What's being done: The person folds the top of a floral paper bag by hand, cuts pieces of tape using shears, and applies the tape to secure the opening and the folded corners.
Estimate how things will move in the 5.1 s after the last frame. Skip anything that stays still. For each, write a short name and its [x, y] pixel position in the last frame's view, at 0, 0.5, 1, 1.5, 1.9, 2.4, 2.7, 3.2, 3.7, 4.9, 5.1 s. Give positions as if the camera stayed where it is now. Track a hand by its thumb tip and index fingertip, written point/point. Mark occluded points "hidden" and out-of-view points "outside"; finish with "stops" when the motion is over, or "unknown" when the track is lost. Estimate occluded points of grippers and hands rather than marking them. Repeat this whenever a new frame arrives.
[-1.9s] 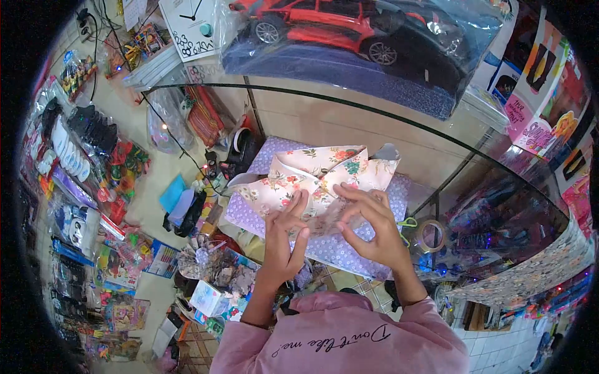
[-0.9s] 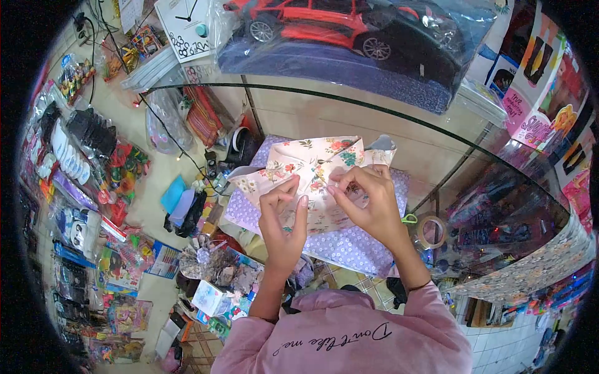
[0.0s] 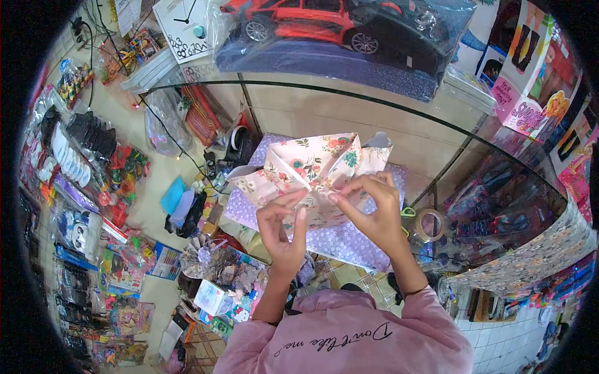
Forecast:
pink floral paper bag: [312, 176] [321, 184] [321, 184] [321, 184] [321, 184] [321, 184] [322, 181] [316, 185] [310, 181] [307, 176] [309, 183]
piece of clear tape: [317, 202] [351, 238] [365, 238] [379, 259] [376, 252] hidden hidden hidden hidden [346, 219] [373, 230]
left hand: [303, 210]/[287, 208] [337, 247]/[322, 243] [350, 248]/[339, 244] [381, 262]/[371, 248] [373, 258]/[357, 235] [295, 227]/[301, 201] [295, 202]/[301, 185] [307, 183]/[304, 172] [307, 172]/[309, 143] [344, 236]/[344, 220] [368, 243]/[361, 225]
right hand: [336, 201]/[345, 195] [365, 242]/[368, 235] [387, 237]/[383, 234] [380, 263]/[376, 251] [378, 255]/[377, 248] [377, 244]/[381, 238] [371, 230]/[373, 221] [348, 196]/[344, 182] [337, 189]/[335, 172] [350, 220]/[350, 212] [374, 231]/[377, 224]

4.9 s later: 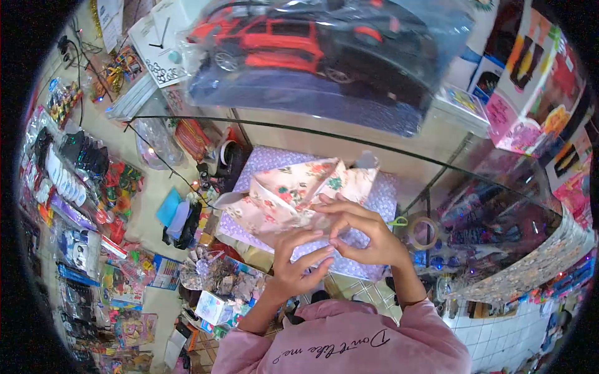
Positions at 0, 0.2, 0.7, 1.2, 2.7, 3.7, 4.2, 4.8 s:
green-handled scissors: [397, 224] [397, 224] [397, 224] [394, 228] [418, 271] [422, 268] [420, 269] [417, 268]
piece of clear tape: [332, 245] [359, 255] [400, 264] [397, 257] [394, 281] stops
left hand: [331, 259]/[329, 248] [356, 265]/[347, 251] [395, 270]/[400, 264] [395, 261]/[392, 246] [391, 285]/[393, 263] [388, 283]/[383, 256] [390, 290]/[394, 279] [390, 287]/[399, 265]
right hand: [336, 246]/[335, 239] [360, 256]/[363, 250] [401, 264]/[400, 260] [397, 237]/[400, 224] [433, 281]/[415, 263] [433, 273]/[422, 263] [432, 273]/[420, 264] [427, 273]/[417, 265]

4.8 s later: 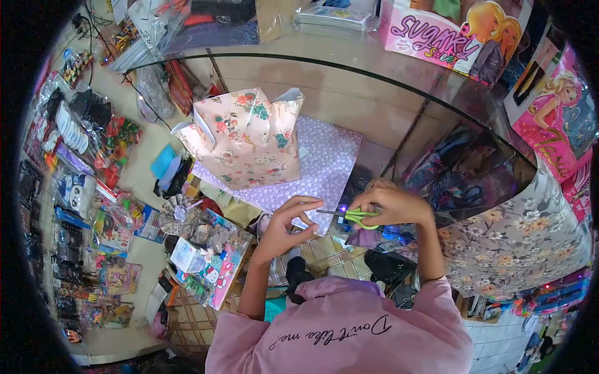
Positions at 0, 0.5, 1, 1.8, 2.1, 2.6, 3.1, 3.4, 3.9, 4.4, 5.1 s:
green-handled scissors: [349, 215] [338, 195] [327, 180] hidden hidden hidden [328, 176] stops
piece of clear tape: [316, 221] hidden hidden [247, 162] [263, 141] [238, 125] [231, 121] stops
left hand: [315, 229]/[324, 204] [306, 231]/[305, 199] [294, 232]/[289, 197] [238, 206]/[237, 177] [207, 178]/[199, 155] [221, 163]/[224, 139] [221, 166]/[227, 143] stops
right hand: [361, 225]/[352, 213] [341, 205]/[342, 186] [321, 179]/[324, 171] [253, 166]/[252, 158] [263, 147]/[261, 139] [244, 131]/[243, 126] [235, 127]/[237, 122] [234, 126]/[236, 120] stops

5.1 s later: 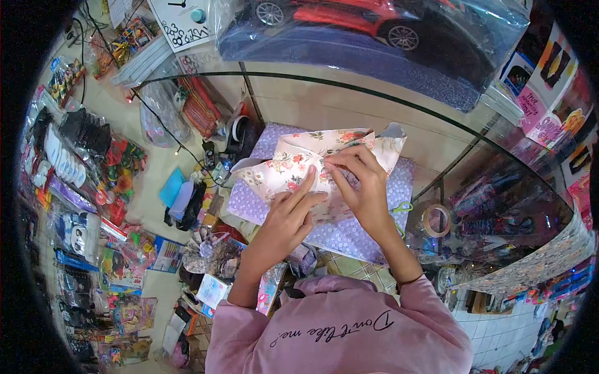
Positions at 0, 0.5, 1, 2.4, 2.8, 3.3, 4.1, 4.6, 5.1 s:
left hand: [310, 219]/[321, 198] [309, 218]/[321, 197] [307, 215]/[319, 197] [322, 247]/[328, 228] [367, 260]/[364, 222] [410, 269]/[405, 239] [408, 263]/[407, 255] [409, 264]/[407, 262] [379, 282]/[379, 271]
right hand: [332, 171]/[332, 162] [330, 169]/[335, 159] [331, 167]/[339, 164] [361, 212]/[347, 196] [378, 258]/[376, 248] [418, 255]/[417, 252] [418, 247]/[422, 245] [420, 242]/[428, 238] [414, 205]/[423, 179]

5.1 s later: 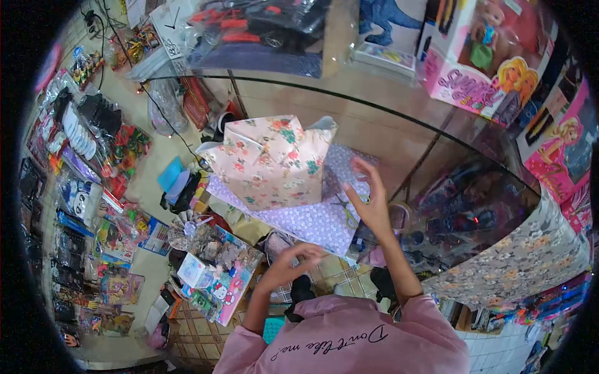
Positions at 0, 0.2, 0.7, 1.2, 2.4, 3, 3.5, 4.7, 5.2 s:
pink floral paper bag: [270, 163] [270, 163] [274, 162] [283, 159] [282, 157] [279, 157] [279, 157] [281, 156] [287, 158]
left hand: [315, 261]/[318, 251] [269, 212]/[255, 194] [303, 215]/[252, 170] [300, 225]/[274, 188] [292, 207]/[282, 186] [287, 209]/[280, 188] [286, 210]/[282, 192] [286, 210]/[291, 187] [290, 207]/[291, 186]
right hand: [345, 185]/[355, 162] [332, 152]/[342, 115] [321, 196]/[317, 158] [309, 206]/[306, 183] [312, 204]/[308, 192] [307, 209]/[299, 194] [304, 212]/[296, 192] [306, 207]/[296, 183] [356, 222]/[354, 209]

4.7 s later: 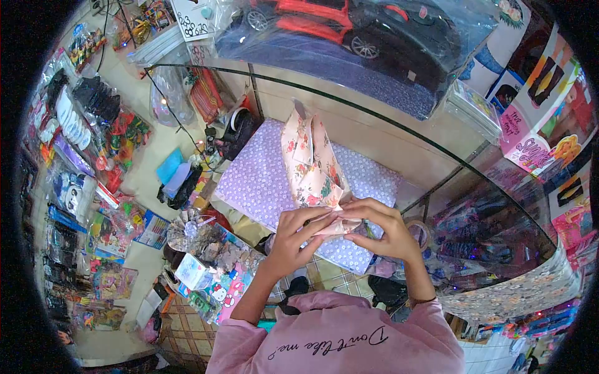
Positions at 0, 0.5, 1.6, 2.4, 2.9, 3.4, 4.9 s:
green-handled scissors: hidden [379, 225] [387, 222] [386, 209] [377, 208] [377, 207] [368, 227]
right hand: [348, 239]/[342, 214] [380, 243]/[379, 229] [407, 233]/[394, 214] [398, 220]/[400, 206] [391, 216]/[393, 208] [385, 220]/[394, 204] [365, 217]/[364, 209]

